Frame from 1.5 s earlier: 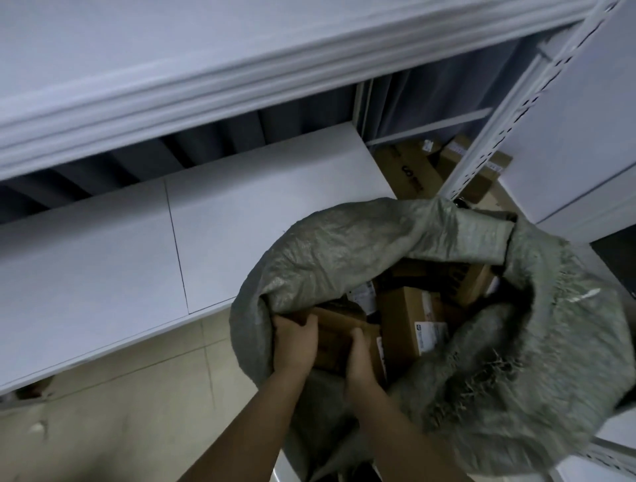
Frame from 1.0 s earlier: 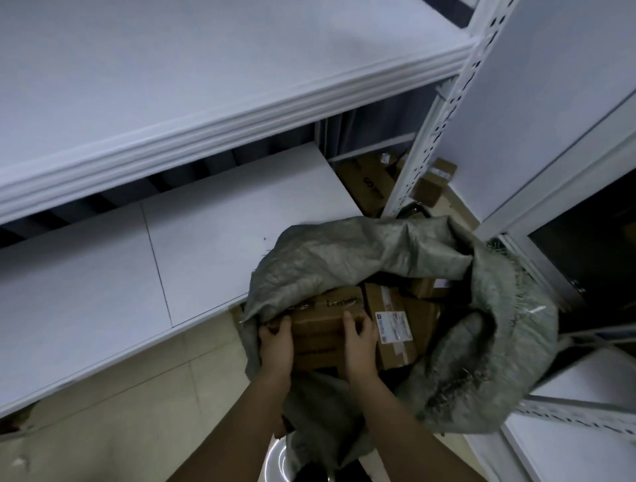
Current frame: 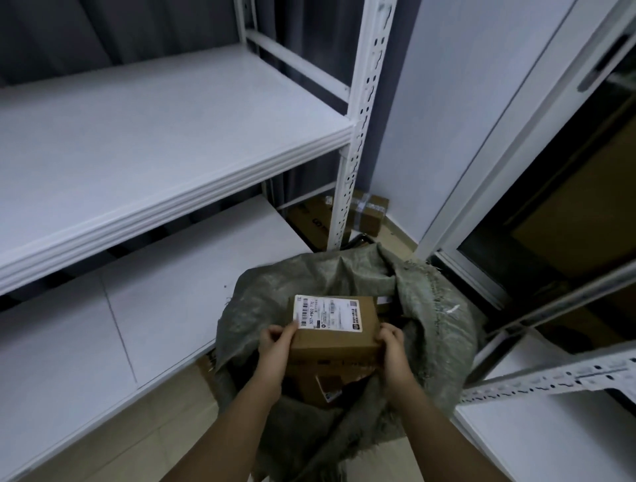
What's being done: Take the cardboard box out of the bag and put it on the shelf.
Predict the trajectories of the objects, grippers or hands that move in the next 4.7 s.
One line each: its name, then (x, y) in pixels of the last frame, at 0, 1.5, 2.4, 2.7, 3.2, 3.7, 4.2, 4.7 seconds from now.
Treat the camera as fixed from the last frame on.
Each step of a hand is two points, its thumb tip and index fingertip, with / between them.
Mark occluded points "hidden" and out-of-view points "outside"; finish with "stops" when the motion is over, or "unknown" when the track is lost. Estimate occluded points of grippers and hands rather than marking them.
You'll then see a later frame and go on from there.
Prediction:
small cardboard box with scribbled-out writing: (334, 330) (403, 238) (442, 214) (512, 269) outside hidden hidden hidden
left hand: (296, 319)/(291, 328) (341, 260)/(348, 257) (402, 243)/(358, 237) (506, 319)/(414, 267) outside unknown
right hand: (377, 330)/(376, 325) (407, 256)/(485, 192) (505, 224)/(501, 198) outside/(600, 287) outside unknown

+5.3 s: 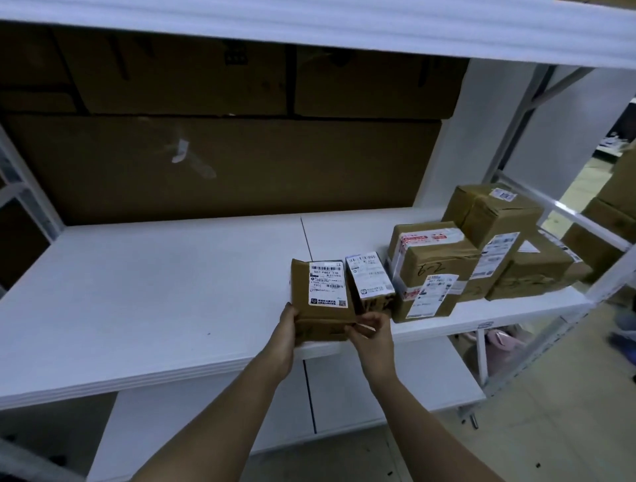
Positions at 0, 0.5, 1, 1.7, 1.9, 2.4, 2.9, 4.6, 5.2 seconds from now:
small cardboard box with scribbled-out writing: (322, 298) (329, 287) (327, 281) (328, 282) (328, 282) hidden hidden hidden hidden
left hand: (299, 303)/(314, 302) (309, 296)/(321, 292) (305, 290)/(314, 289) (264, 312)/(267, 315) (163, 357)/(174, 350) outside outside outside outside
right hand: (345, 329)/(361, 317) (356, 315)/(372, 313) (351, 307)/(367, 311) (319, 322)/(328, 331) (244, 341)/(251, 351) outside outside outside outside

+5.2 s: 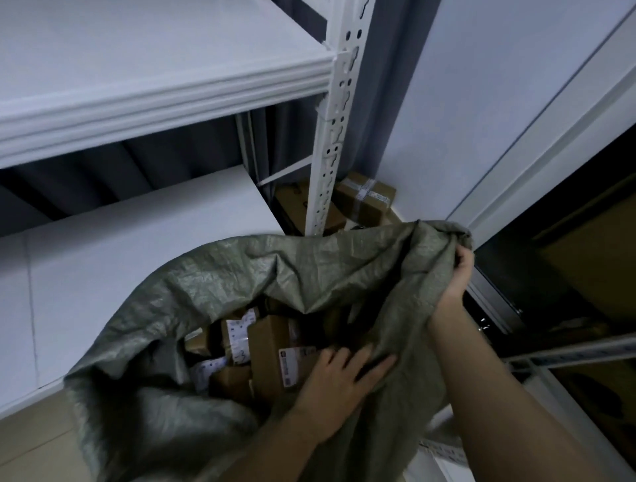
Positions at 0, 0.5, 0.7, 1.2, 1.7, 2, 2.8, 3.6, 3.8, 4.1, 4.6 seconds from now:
small box with white tape marked 6-1: hidden (347, 392) (366, 392) (359, 409) (343, 398) (326, 360) (427, 399) hidden hidden hidden hidden
gray-green woven sack: (273, 353) (281, 363) (284, 368) (277, 374) (287, 376) (311, 402) stops
left hand: (368, 404)/(385, 344) (404, 450)/(436, 417) (369, 404)/(377, 370) (355, 439)/(346, 386) (351, 408)/(312, 360) (319, 341)/(288, 343) (368, 316)/(353, 355) unknown
right hand: (449, 243)/(439, 240) (464, 324)/(490, 315) (465, 337)/(492, 319) (456, 340)/(479, 340) (450, 333)/(488, 327) (404, 323)/(426, 306) (487, 308)/(425, 354) unknown

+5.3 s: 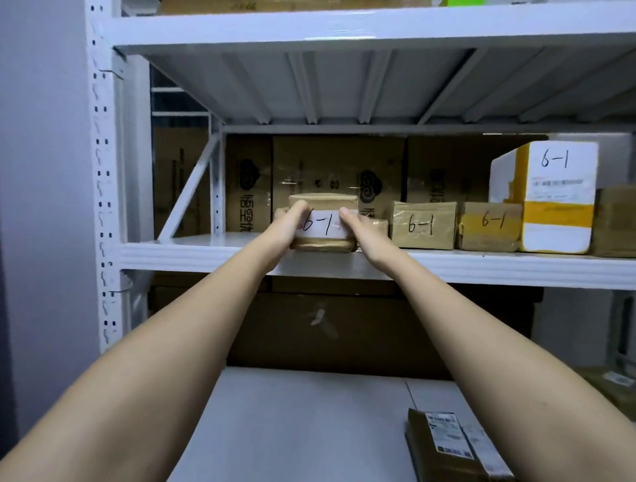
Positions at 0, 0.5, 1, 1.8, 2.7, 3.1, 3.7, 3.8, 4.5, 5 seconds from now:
left hand: (310, 207)/(307, 217) (304, 219)/(298, 231) (306, 227)/(299, 229) (278, 221)/(279, 217) outside outside outside outside outside outside
right hand: (333, 203)/(335, 217) (331, 224)/(340, 247) (343, 231)/(353, 243) (327, 221)/(330, 229) outside outside outside outside outside outside

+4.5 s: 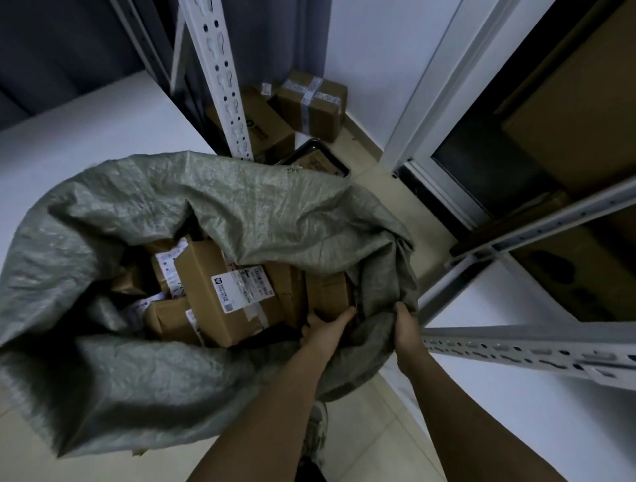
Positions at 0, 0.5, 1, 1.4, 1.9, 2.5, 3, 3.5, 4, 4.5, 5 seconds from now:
larger labeled cardboard box marked 6-1: (329, 294) (317, 289) (233, 314) (79, 325) (68, 112) outside hidden hidden hidden hidden hidden
gray-green woven sack: (209, 298) (208, 302) (180, 323) (150, 431) stops
left hand: (354, 304)/(310, 310) (326, 300)/(281, 286) (212, 260)/(197, 275) (43, 237)/(62, 294) unknown
right hand: (394, 302)/(383, 305) (390, 303)/(379, 306) (346, 275)/(373, 271) (300, 253)/(307, 256) outside/(279, 74) unknown

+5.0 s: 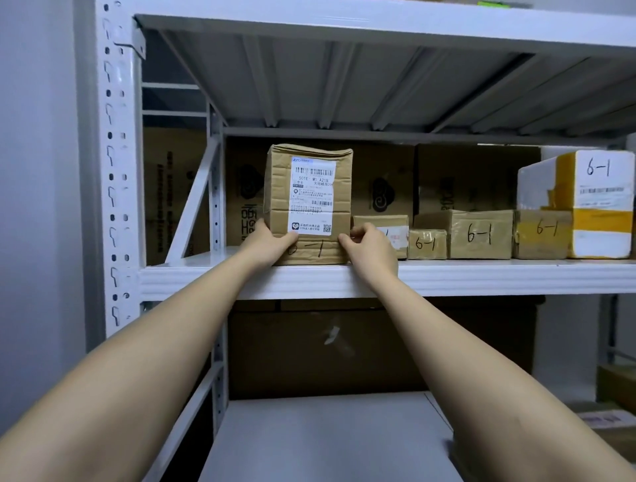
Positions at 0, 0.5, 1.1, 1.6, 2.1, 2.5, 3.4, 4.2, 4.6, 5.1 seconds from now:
left hand: (300, 230)/(270, 220) (297, 231)/(275, 233) (268, 229)/(254, 219) (33, 349)/(20, 330) outside outside outside outside outside outside
right hand: (342, 231)/(351, 232) (353, 239)/(353, 243) (355, 220)/(348, 235) (99, 349)/(93, 351) outside outside outside outside outside outside

